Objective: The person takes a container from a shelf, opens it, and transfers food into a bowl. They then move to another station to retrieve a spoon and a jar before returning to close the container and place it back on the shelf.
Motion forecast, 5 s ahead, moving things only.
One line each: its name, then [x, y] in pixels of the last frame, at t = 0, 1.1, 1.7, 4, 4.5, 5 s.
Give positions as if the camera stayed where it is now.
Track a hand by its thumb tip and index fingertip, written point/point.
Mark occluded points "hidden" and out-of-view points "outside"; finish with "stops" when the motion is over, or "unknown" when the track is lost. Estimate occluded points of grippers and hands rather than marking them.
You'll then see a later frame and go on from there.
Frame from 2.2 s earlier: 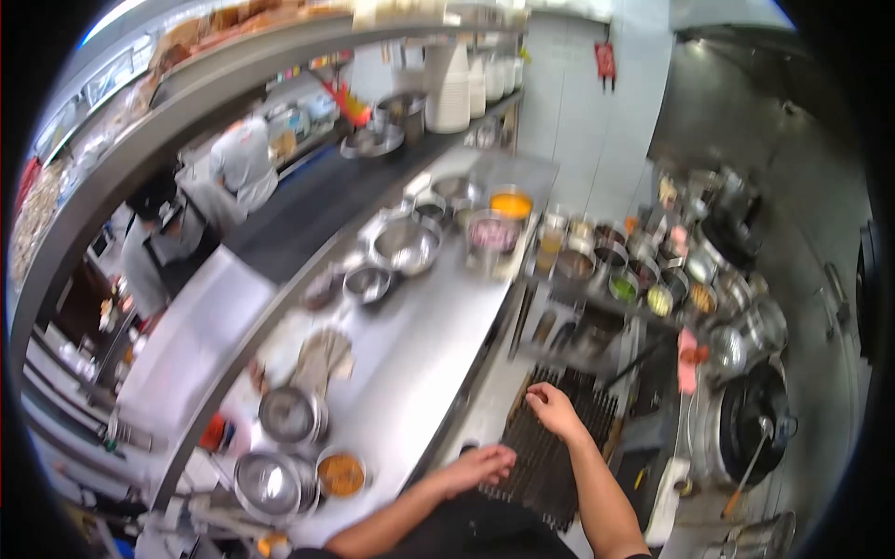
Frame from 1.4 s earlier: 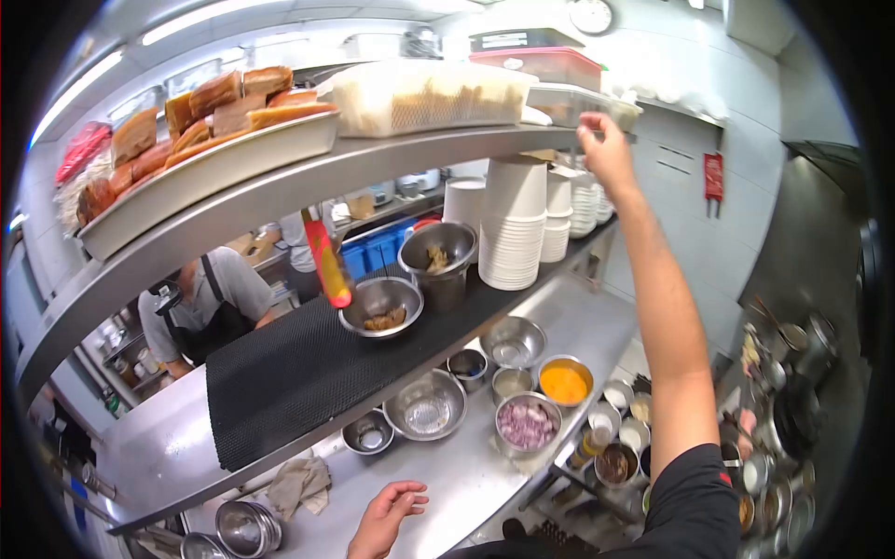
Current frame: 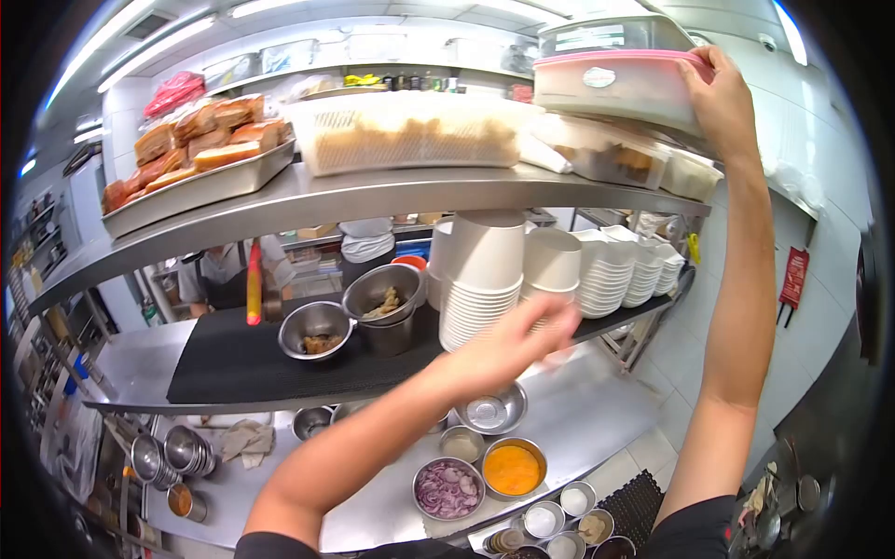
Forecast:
stacked plastic boxes with pink and mint lids: [618, 75] [297, 554] [314, 538] [263, 480] [263, 480] [265, 499]
clear plastic container of orange crumbs: [604, 150] hidden hidden [579, 149] [616, 158] [623, 153]
translucent rectangular lid: [611, 123] hidden hidden [580, 122] [620, 128] [629, 125]
left hand: [571, 320]/[572, 312] [332, 545]/[449, 534] [279, 553]/[312, 553] [272, 524]/[292, 521] [255, 528]/[278, 527] [252, 550]/[270, 547]
right hand: [680, 59]/[688, 57] outside outside [606, 134]/[615, 127] [674, 128]/[679, 150] [672, 137]/[658, 163]

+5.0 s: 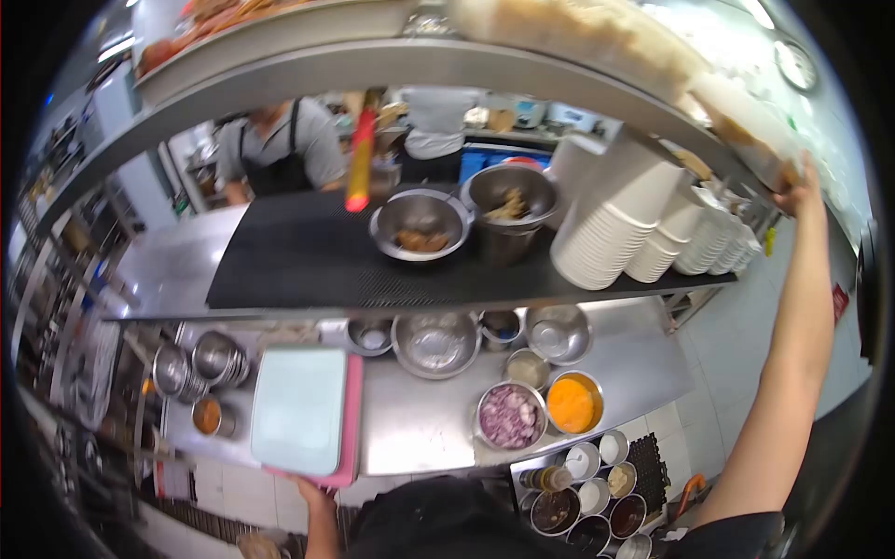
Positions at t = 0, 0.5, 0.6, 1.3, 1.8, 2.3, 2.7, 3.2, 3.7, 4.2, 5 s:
stacked plastic boxes with pink and mint lids: [306, 414] [307, 411] [305, 412] [365, 427] [377, 423] [390, 418] stops
clear plastic container of orange crumbs: [748, 133] [777, 262] [780, 308] [605, 497] [421, 470] [291, 469] [309, 446] [307, 434] stops
translucent rectangular lid: [759, 112] [791, 248] [797, 296] [654, 488] [431, 460] [302, 465] [319, 441] [319, 435] [316, 432] [306, 431] [394, 414]
left hand: [286, 472]/[302, 466] [248, 460]/[255, 454] [238, 443]/[257, 437] [325, 427]/[313, 410] [307, 432]/[327, 423] [209, 447]/[236, 447] [236, 440]/[258, 444] [240, 486]/[250, 482] [238, 484]/[244, 476] [222, 464]/[237, 467] [243, 476]/[252, 473]
right hand: [800, 146]/[780, 160] [825, 339]/[808, 316] [814, 415]/[804, 384] outside outside/[453, 546] [292, 524]/[305, 507] [282, 508]/[290, 502] [326, 498]/[339, 490] [318, 499]/[333, 496] [302, 478]/[304, 478] [374, 470]/[384, 462]

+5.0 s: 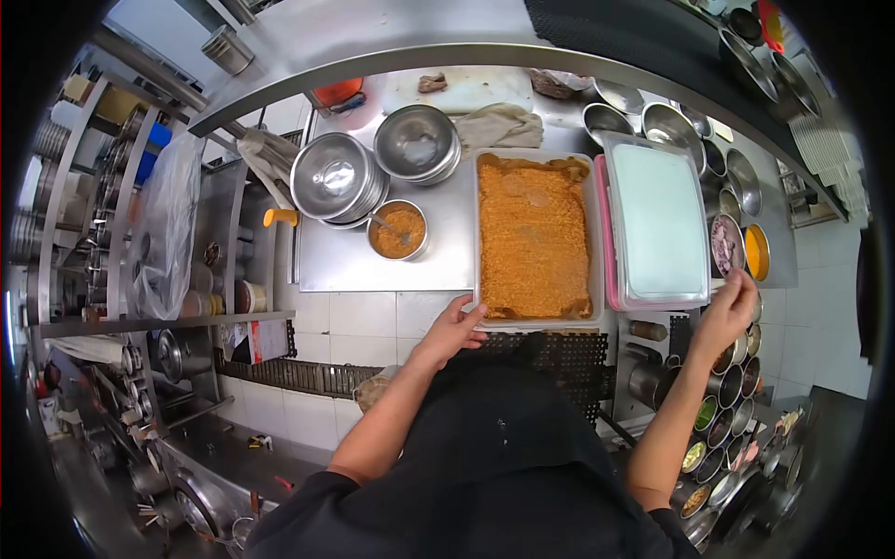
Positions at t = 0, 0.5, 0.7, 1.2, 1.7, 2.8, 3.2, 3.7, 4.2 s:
small steel bowl of orange crumbs with spoon: [397, 231] [397, 231] [397, 231] [397, 231] [397, 231] [403, 254] [433, 240] [473, 228] [427, 237]
small clear plastic cup: hidden [525, 186] [518, 201] [500, 241] [523, 217] [506, 260] [539, 242] [523, 182] [521, 260]
left hand: [483, 307]/[476, 300] [430, 296]/[428, 303] [451, 315]/[452, 317] [485, 299]/[474, 282] [483, 281]/[470, 268] [376, 249]/[386, 244] [395, 228]/[399, 225] [433, 209]/[444, 214] [383, 229]/[409, 223]
right hand: [736, 276]/[732, 269] [524, 184]/[532, 180] [512, 201]/[523, 201] [502, 236]/[510, 236] [520, 223]/[521, 205] [506, 266]/[509, 259] [544, 227]/[542, 229] [533, 201]/[539, 177] [525, 267]/[526, 261]

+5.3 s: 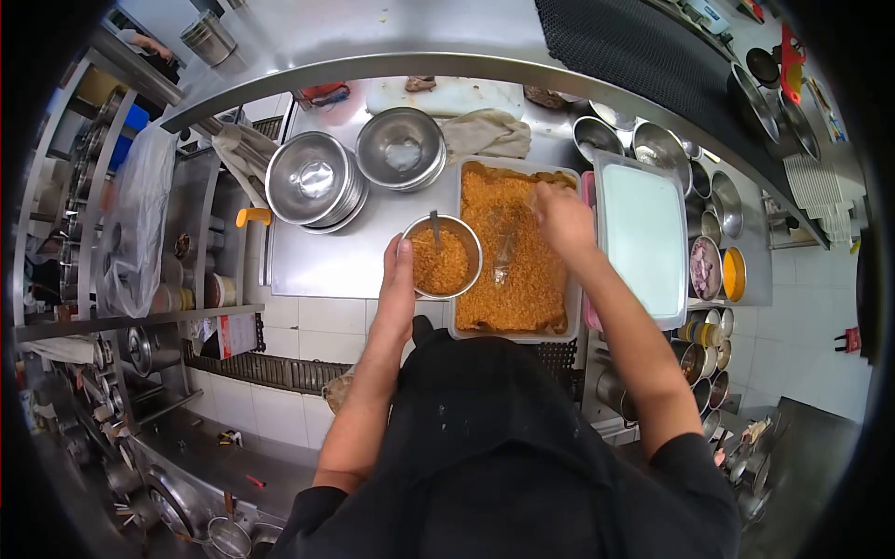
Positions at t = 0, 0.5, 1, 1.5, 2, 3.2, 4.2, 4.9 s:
small steel bowl of orange crumbs with spoon: [441, 257] [425, 259] [426, 245] [442, 248] [415, 254] [429, 262] [458, 261] [437, 280]
small clear plastic cup: [537, 204] [517, 280] [518, 270] [489, 216] [483, 261] [526, 232] [484, 244] [479, 183]
left hand: [401, 244]/[406, 239] [384, 250]/[385, 247] [386, 237]/[383, 234] [401, 238]/[401, 234] [371, 251]/[381, 245] [387, 257]/[406, 252] [421, 246]/[425, 239] [396, 272]/[407, 264]
right hand: [542, 215]/[543, 198] [521, 290]/[532, 276] [525, 255]/[524, 259] [491, 232]/[506, 213] [485, 273]/[488, 261] [525, 238]/[535, 230] [502, 256]/[513, 236] [485, 187]/[485, 179]

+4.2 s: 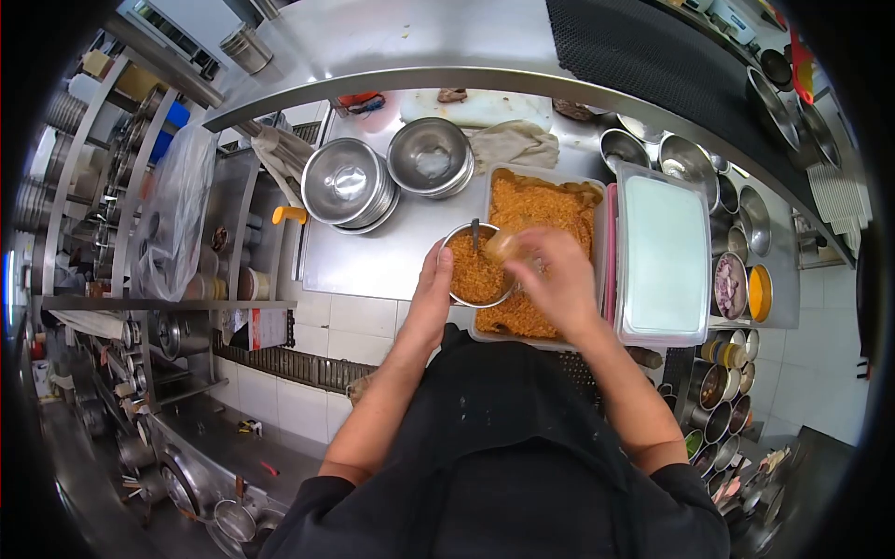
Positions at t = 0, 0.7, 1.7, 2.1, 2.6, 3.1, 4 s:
small steel bowl of orange crumbs with spoon: [478, 266] [458, 282] [443, 271] [462, 267] [449, 271] [433, 272] [485, 262]
small clear plastic cup: [499, 247] [505, 193] [524, 273] [498, 241] [544, 210] [511, 276] [504, 249]
left hand: [441, 248]/[449, 243] [418, 272]/[431, 266] [412, 265]/[418, 256] [434, 257]/[433, 250] [416, 264]/[428, 259] [400, 268]/[410, 262] [459, 252]/[455, 243]
right hand: [516, 260]/[527, 241] [511, 197]/[511, 189] [514, 270]/[517, 271] [511, 244]/[515, 232] [545, 214]/[551, 208] [513, 288]/[518, 283] [519, 260]/[520, 236]

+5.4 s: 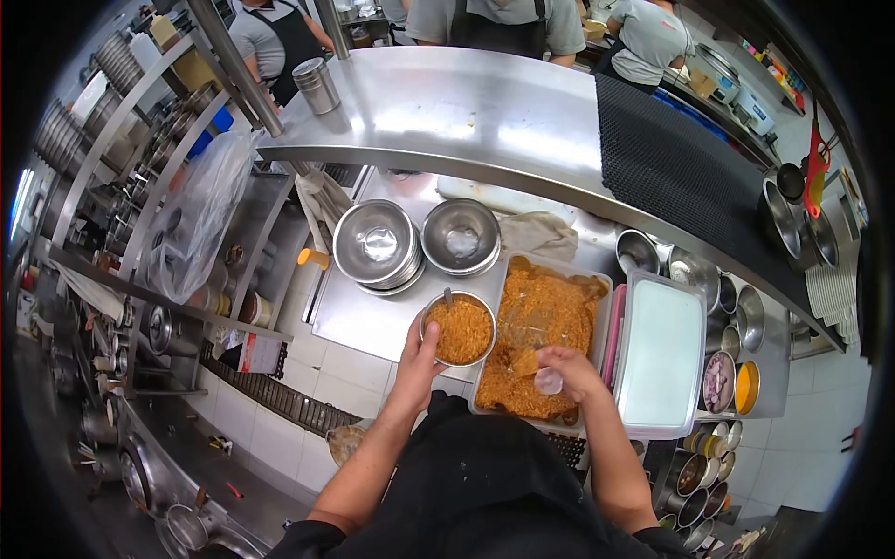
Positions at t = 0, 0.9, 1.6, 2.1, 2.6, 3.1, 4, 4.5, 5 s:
small steel bowl of orange crumbs with spoon: [457, 330] [500, 338] [456, 328] [444, 344] [461, 341] [502, 352] [499, 345] [444, 345] [409, 380]
small clear plastic cup: [530, 365] [508, 358] [550, 317] [503, 364] [524, 372] [516, 336] [528, 348] [543, 344] [496, 393]
left hand: [433, 323]/[429, 313] [476, 328]/[480, 317] [420, 320]/[437, 315] [408, 336]/[424, 331] [430, 331]/[438, 323] [481, 339]/[480, 327] [475, 337]/[476, 318] [402, 343]/[422, 332] [377, 368]/[395, 352]
right hand: [538, 355]/[538, 358] [518, 374]/[513, 354] [546, 319]/[558, 312] [506, 375]/[510, 366] [524, 370]/[525, 373] [524, 355]/[530, 331] [535, 366]/[544, 344] [542, 355]/[549, 351] [440, 372]/[446, 382]

